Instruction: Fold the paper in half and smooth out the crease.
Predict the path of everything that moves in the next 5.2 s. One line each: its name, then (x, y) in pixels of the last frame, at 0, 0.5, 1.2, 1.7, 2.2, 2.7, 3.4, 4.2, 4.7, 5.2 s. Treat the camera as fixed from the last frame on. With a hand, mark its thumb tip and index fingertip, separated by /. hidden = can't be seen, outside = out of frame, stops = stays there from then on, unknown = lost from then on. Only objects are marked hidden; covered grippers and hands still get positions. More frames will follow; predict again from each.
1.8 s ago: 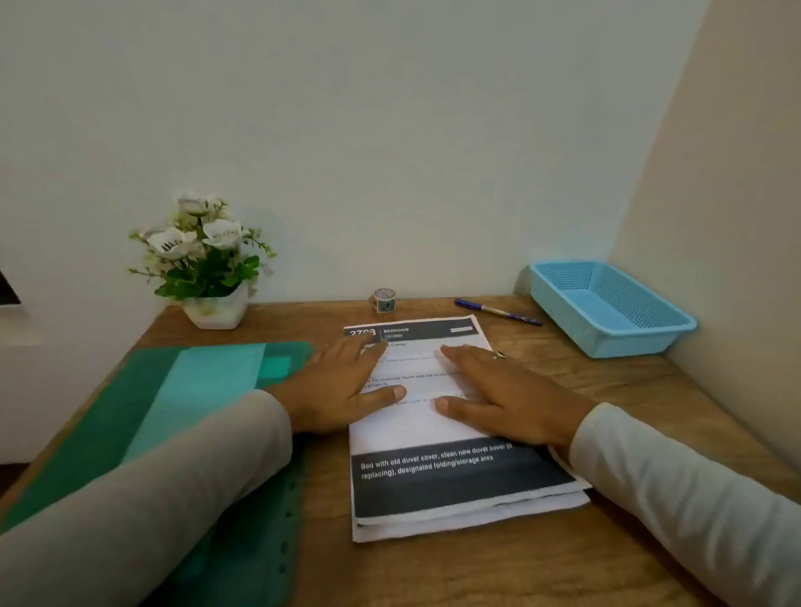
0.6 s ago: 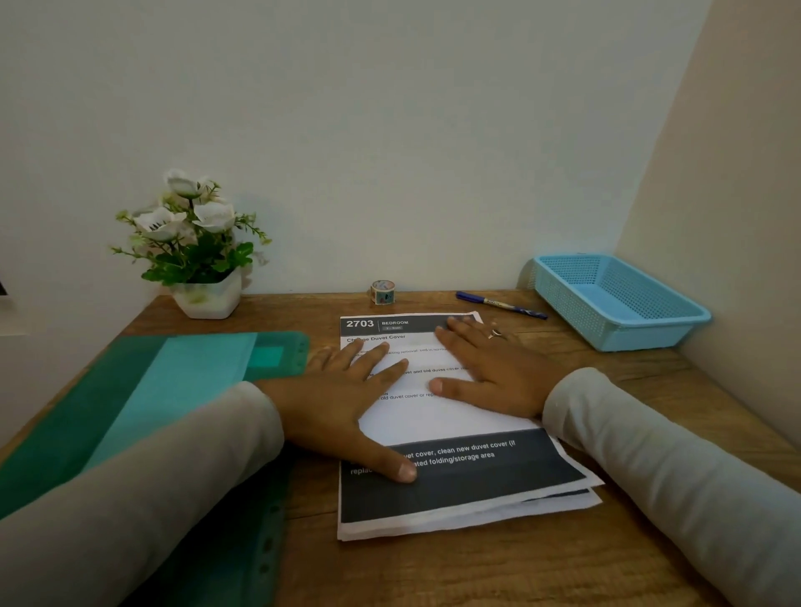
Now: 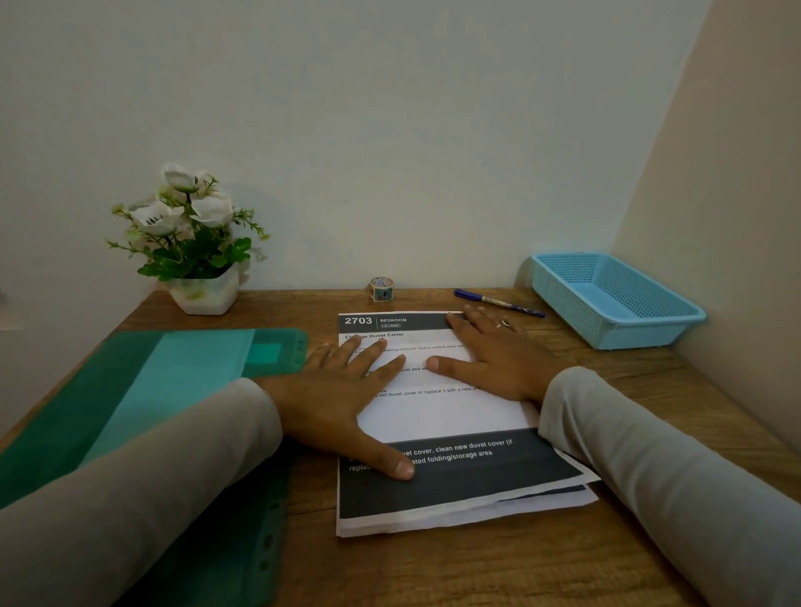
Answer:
left hand: (400, 464)/(405, 354) (399, 467)/(406, 355) (399, 468)/(407, 354) (400, 470)/(409, 355) (402, 470)/(409, 355) (369, 325)/(334, 274) (358, 325)/(367, 325) (385, 365)/(383, 329) (397, 375)/(386, 330) (428, 370)/(406, 330)
right hand: (433, 361)/(448, 314) (456, 330)/(480, 285) (479, 317)/(478, 303) (477, 317)/(480, 300) (488, 310)/(492, 308) (500, 310)/(496, 302) (490, 302)/(485, 320) (401, 376)/(405, 336) (405, 375)/(410, 331) (440, 359)/(455, 321)

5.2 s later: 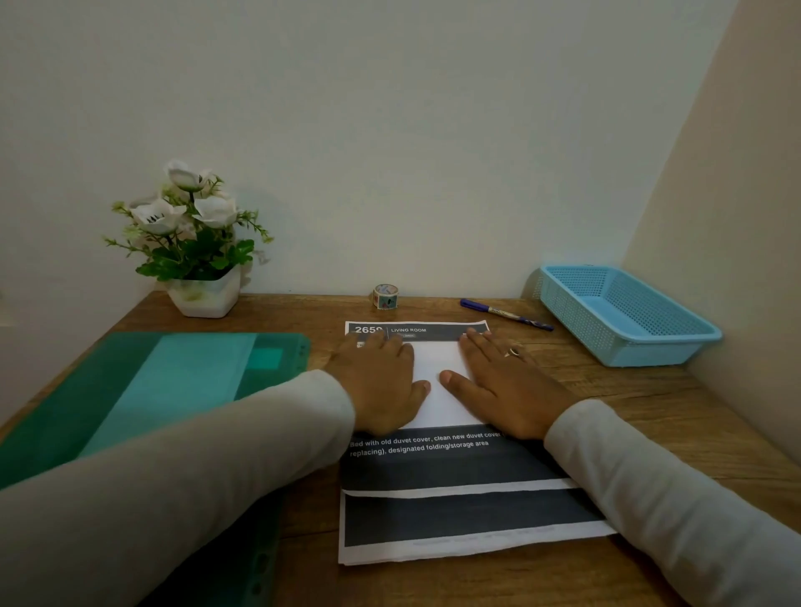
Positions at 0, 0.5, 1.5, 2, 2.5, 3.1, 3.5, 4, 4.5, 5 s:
printed paper sheet numbered 2703: (436, 413) (431, 412) (438, 414) (437, 418) (436, 372) (427, 371) (406, 376) (409, 376) stops
left hand: (432, 382)/(410, 340) (385, 372)/(370, 331) (395, 378)/(362, 337) (398, 383)/(376, 339) (371, 333)/(374, 317) (404, 367)/(395, 360) (394, 375)/(390, 335) (389, 381)/(360, 332) (389, 380)/(385, 335) (389, 381)/(369, 332)
right hand: (444, 371)/(460, 332) (417, 380)/(435, 338) (459, 377)/(468, 337) (473, 361)/(479, 349) (492, 320)/(488, 311) (457, 371)/(466, 361) (413, 379)/(416, 352) (418, 367)/(440, 330) (426, 367)/(433, 331) (433, 365)/(441, 331)

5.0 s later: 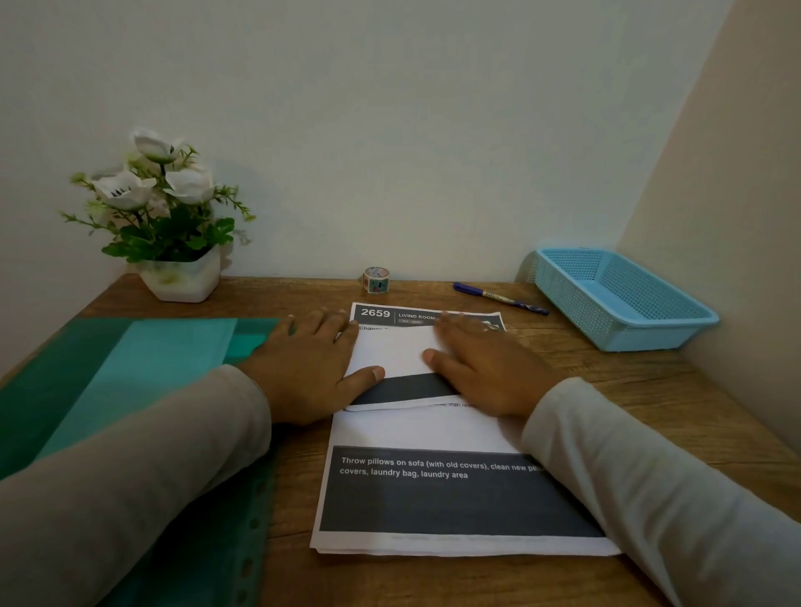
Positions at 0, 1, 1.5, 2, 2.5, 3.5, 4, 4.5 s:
printed paper sheet numbered 2703: (408, 363) (417, 365) (419, 352) (419, 323) (414, 351) (408, 352) (409, 349) (409, 359)
left hand: (381, 368)/(360, 317) (385, 379)/(366, 328) (374, 342)/(370, 301) (369, 326)/(371, 315) (391, 354)/(391, 337) (390, 370)/(346, 321) (386, 367)/(354, 338) (387, 366)/(362, 337)
right hand: (427, 351)/(434, 316) (442, 367)/(451, 315) (452, 352)/(463, 302) (478, 323)/(472, 313) (440, 358)/(448, 350) (439, 350)/(457, 319) (437, 350)/(457, 318) (433, 354)/(455, 318)

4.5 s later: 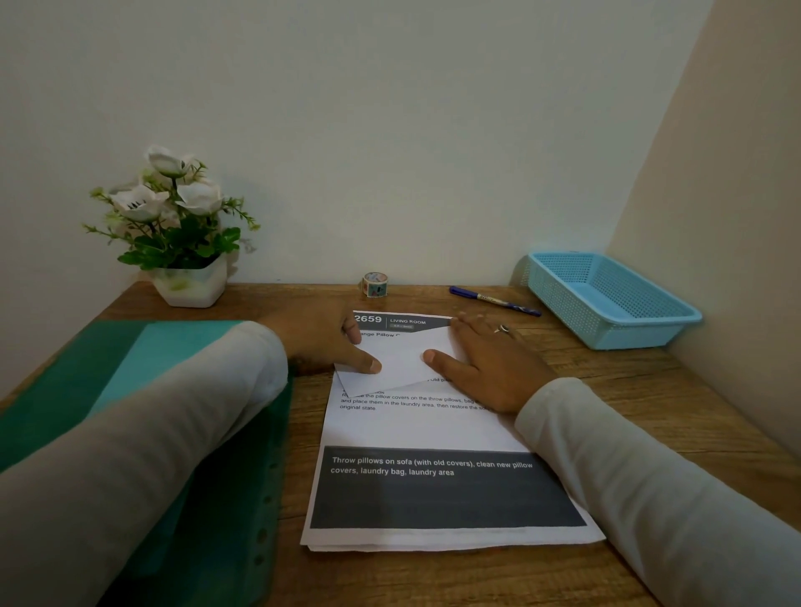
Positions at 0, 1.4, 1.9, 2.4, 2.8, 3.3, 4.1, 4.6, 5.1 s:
printed paper sheet numbered 2703: (407, 358) (405, 279) (407, 264) (428, 267) (445, 257) (428, 283) (404, 265) (418, 331) (414, 343)
left hand: (386, 364)/(362, 338) (387, 212)/(399, 220) (326, 200)/(335, 190) (420, 238)/(423, 238) (417, 237)/(420, 219) (433, 229)/(445, 233) (344, 208)/(357, 202) (351, 309)/(363, 294) (350, 322)/(357, 319)
right hand: (429, 353)/(451, 319) (447, 263)/(439, 279) (497, 252)/(492, 257) (461, 237)/(455, 211) (479, 235)/(466, 237) (454, 250)/(438, 260) (495, 279)/(485, 287) (486, 319)/(490, 287) (482, 336)/(475, 296)

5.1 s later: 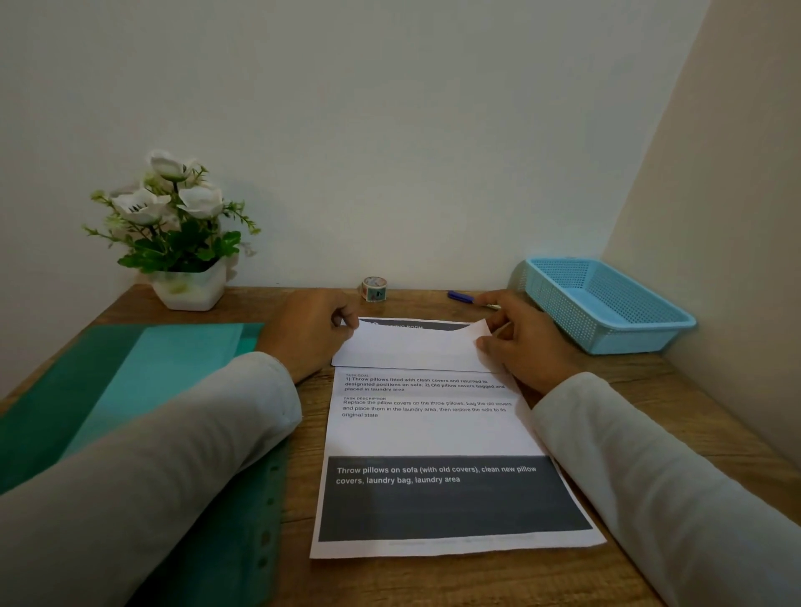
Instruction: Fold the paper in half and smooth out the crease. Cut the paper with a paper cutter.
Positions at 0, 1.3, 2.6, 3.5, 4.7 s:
green plastic document folder: (135, 424) (135, 424) (133, 465) (127, 469) (119, 477)
left hand: (349, 325)/(356, 323) (111, 480)/(126, 484) outside/(112, 523) (38, 524)/(60, 517) (44, 519)/(69, 499)
right hand: (480, 340)/(473, 301) (250, 453)/(245, 433) outside/(118, 542) (99, 557)/(76, 539) (67, 581)/(103, 553)

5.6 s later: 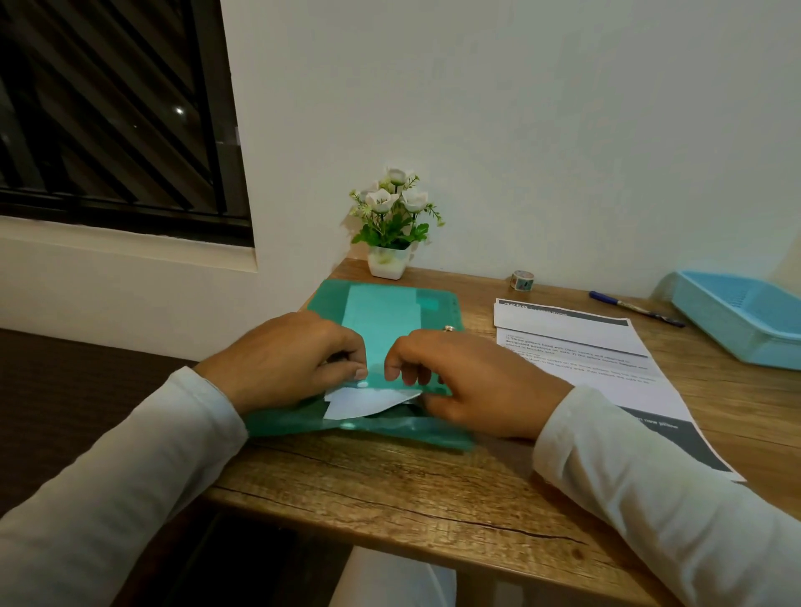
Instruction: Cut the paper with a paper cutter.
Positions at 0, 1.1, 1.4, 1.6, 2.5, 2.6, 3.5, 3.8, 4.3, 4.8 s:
green plastic document folder: (374, 354) (368, 352) (364, 329) (371, 353) (369, 360) (366, 345) stops
long white envelope: (378, 340) (378, 345) (382, 344) (381, 356) (490, 208) (516, 192) (569, 247) (536, 288) (513, 291) (504, 293)
left hand: (369, 369)/(360, 375) (358, 401)/(370, 375) (355, 404)/(371, 359) (350, 400)/(369, 378) (383, 341)/(389, 333) (401, 292)/(408, 289) (536, 258)/(538, 239) (513, 297)/(509, 275) (579, 338)/(575, 296) (558, 325)/(552, 329)
right hand: (413, 399)/(390, 377) (407, 380)/(403, 389) (421, 343)/(418, 351) (411, 429)/(403, 402) (542, 194)/(523, 186) (569, 175)/(547, 163) (636, 256)/(620, 242) (586, 316)/(577, 304) (571, 313)/(573, 295) (598, 329)/(589, 313)

